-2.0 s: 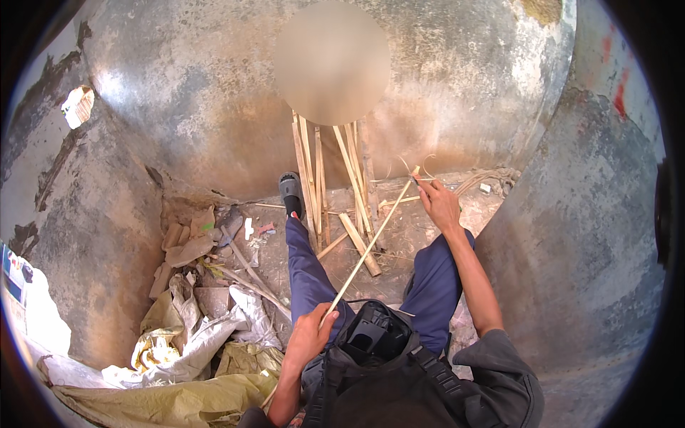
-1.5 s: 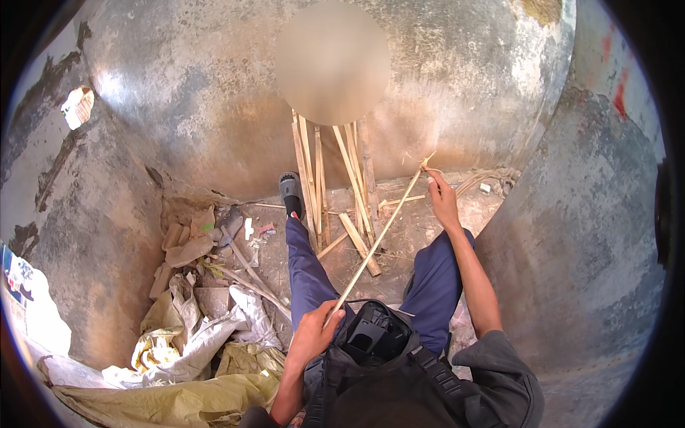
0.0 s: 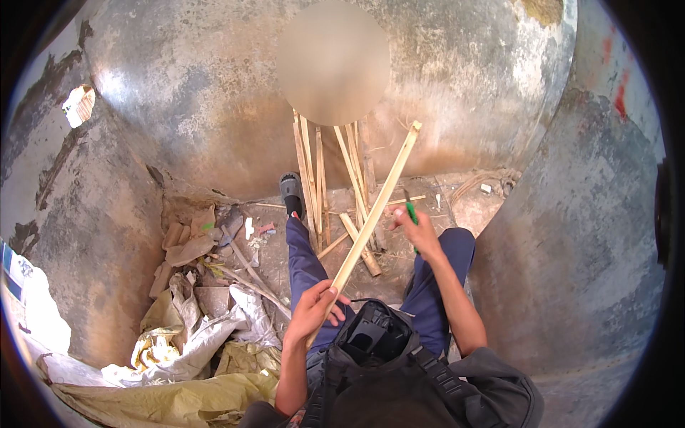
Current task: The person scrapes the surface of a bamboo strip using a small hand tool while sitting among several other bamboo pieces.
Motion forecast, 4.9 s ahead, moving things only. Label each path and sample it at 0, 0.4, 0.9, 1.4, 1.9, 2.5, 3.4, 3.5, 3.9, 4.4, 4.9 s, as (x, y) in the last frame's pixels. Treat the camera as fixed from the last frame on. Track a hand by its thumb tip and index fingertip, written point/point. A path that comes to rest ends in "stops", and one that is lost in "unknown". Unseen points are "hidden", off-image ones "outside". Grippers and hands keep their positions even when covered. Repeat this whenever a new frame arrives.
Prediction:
long bamboo strip: (363, 238) (380, 237) (393, 220) (393, 182) (391, 179) (396, 175) (388, 175) (387, 175) (390, 181) stops
green utility knife: (412, 213) (414, 219) (440, 197) (399, 252) (508, 352) (474, 294) (365, 282) (365, 282) (374, 273) stops
left hand: (335, 290)/(342, 286) (346, 298)/(337, 278) (319, 315)/(309, 316) (341, 299)/(344, 305) (342, 299)/(347, 301) (344, 298)/(345, 306) stops
right hand: (398, 209)/(391, 209) (395, 212)/(393, 222) (426, 184)/(415, 187) (395, 249)/(395, 243) (540, 392)/(543, 399) (464, 307)/(444, 299) (359, 290)/(363, 276) (359, 290)/(363, 276) (368, 281)/(371, 267) stops

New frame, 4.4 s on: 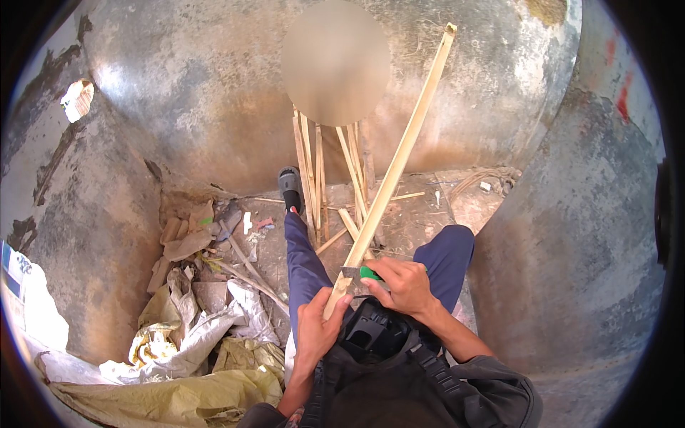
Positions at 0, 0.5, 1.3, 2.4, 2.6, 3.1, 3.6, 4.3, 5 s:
long bamboo strip: (394, 174) (391, 177) (393, 182) (389, 195) (386, 197) (388, 221) (387, 222) (372, 231) (364, 236)
green utility knife: (370, 274) (369, 272) (385, 251) (406, 219) (406, 215) (441, 186) (427, 202) (401, 230) (377, 250)
left hand: (347, 295)/(341, 302) (345, 295)/(339, 303) (344, 299)/(337, 305) (339, 307)/(331, 312) (337, 308)/(328, 312) (332, 316)/(324, 325) (320, 318)/(314, 321) (346, 278)/(345, 269) (347, 280)/(346, 272)
right hand: (364, 281)/(367, 268) (362, 279)/(367, 265) (377, 258)/(384, 245) (399, 225)/(402, 214) (402, 218)/(403, 208) (436, 186)/(436, 183) (410, 193)/(403, 197) (376, 230)/(374, 229) (371, 256)/(376, 243)

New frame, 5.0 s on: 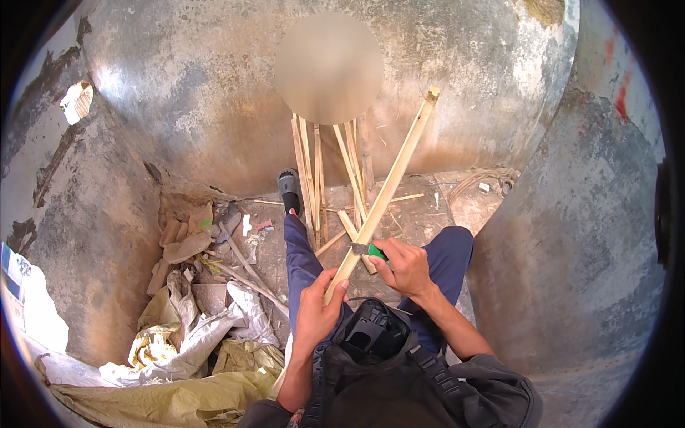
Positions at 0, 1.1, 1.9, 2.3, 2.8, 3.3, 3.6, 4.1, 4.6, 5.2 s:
long bamboo strip: (363, 238) (359, 252) (356, 257) (352, 275) (350, 274) (344, 279) stops
green utility knife: (376, 251) (402, 229) (404, 222) (427, 194) (425, 195) (420, 195) (428, 182) (424, 186) (425, 185) (437, 189)
left hand: (346, 282)/(345, 274) (343, 292)/(339, 290) (340, 296)/(335, 293) (338, 309)/(334, 309) (336, 304)/(331, 304) (333, 308)/(329, 307) (333, 309)/(329, 310) (331, 311)/(329, 312) (335, 306)/(332, 307) (335, 300)/(328, 300)
right hand: (370, 258)/(375, 245) (396, 235)/(399, 223) (399, 226)/(402, 215) (423, 195)/(425, 189) (418, 194)/(419, 188) (413, 194)/(415, 187) (422, 181)/(424, 175) (418, 184)/(419, 179) (422, 187)/(420, 169) (426, 187)/(421, 167)

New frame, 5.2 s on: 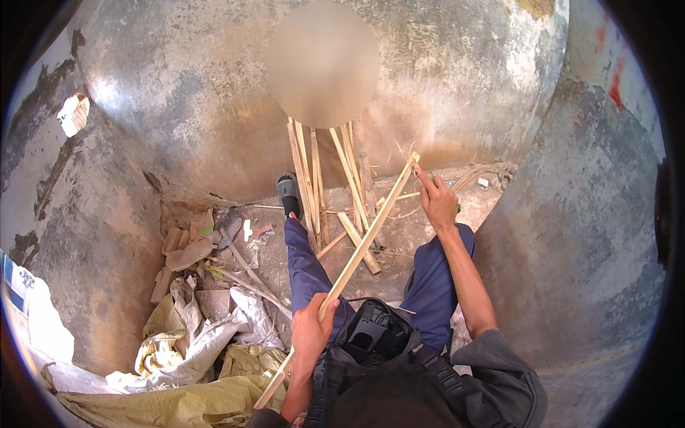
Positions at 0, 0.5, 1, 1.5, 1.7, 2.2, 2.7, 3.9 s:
long bamboo strip: (341, 281) (342, 281) (336, 279) (337, 278) (336, 276) (343, 267) (349, 264) (369, 242)
green utility knife: (433, 186) (428, 181) (423, 194) (418, 206) (417, 216) (421, 192) (407, 222) (428, 212)
left hand: (336, 301)/(328, 301) (335, 301)/(329, 300) (330, 304)/(328, 306) (338, 307)/(328, 306) (343, 311)/(330, 304) (341, 309)/(337, 298) (348, 303)/(335, 275) (332, 290)/(328, 282)
right hand: (422, 185)/(417, 165) (423, 180)/(419, 166) (427, 180)/(426, 167) (408, 212)/(417, 204) (409, 227)/(413, 215) (410, 192)/(413, 189) (392, 210)/(383, 214) (410, 201)/(404, 206)

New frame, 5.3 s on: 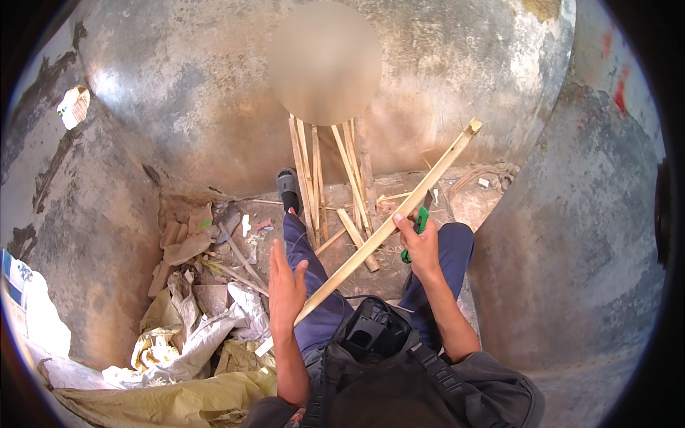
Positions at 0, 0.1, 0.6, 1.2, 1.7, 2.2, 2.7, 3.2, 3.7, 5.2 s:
long bamboo strip: (375, 241) (376, 241) (371, 244) (372, 245) (372, 244) (372, 246) (366, 242) (367, 227) stops
green utility knife: (420, 224) (421, 224) (419, 227) (425, 224) (425, 224) (425, 224) (418, 227) (397, 255) stops
left hand: (300, 257)/(284, 243) (317, 268)/(306, 254) (341, 283)/(336, 267) (343, 288)/(330, 278) (344, 289)/(331, 286) (341, 286)/(333, 288) stops
right hand: (397, 215)/(393, 216) (399, 214)/(395, 216) (406, 213)/(394, 204) (399, 219)/(396, 201) (396, 222)/(400, 208) (397, 224)/(399, 211) (399, 231)/(397, 216) (387, 260)/(392, 249) stops

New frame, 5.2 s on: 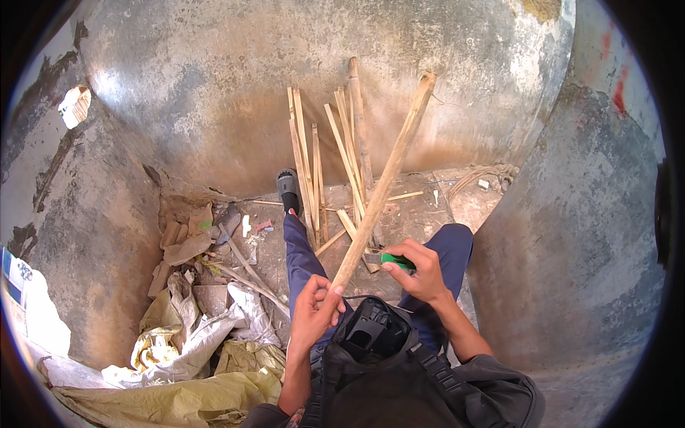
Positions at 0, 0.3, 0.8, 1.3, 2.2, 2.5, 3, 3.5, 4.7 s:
long bamboo strip: (364, 230) (364, 240) (353, 223) (364, 227) (366, 237) (369, 241) (368, 243) (364, 253) (358, 269)
green utility knife: (393, 260) (395, 254) (388, 269) (372, 273) (383, 258) (378, 268) (389, 253) (404, 228) (438, 164)
left hand: (338, 287)/(333, 292) (340, 287)/(335, 292) (341, 291)/(341, 291) (343, 290)/(353, 296) (340, 294)/(348, 306) (344, 295)/(349, 307) (341, 299)/(346, 311) (338, 305)/(340, 316) (336, 311)/(333, 320)
right hand: (384, 266)/(387, 254) (390, 260)/(389, 252) (376, 277)/(378, 260) (362, 283)/(367, 267) (372, 266)/(379, 252) (369, 275)/(375, 261) (380, 259)/(386, 246) (394, 234)/(398, 223) (429, 163)/(431, 161)

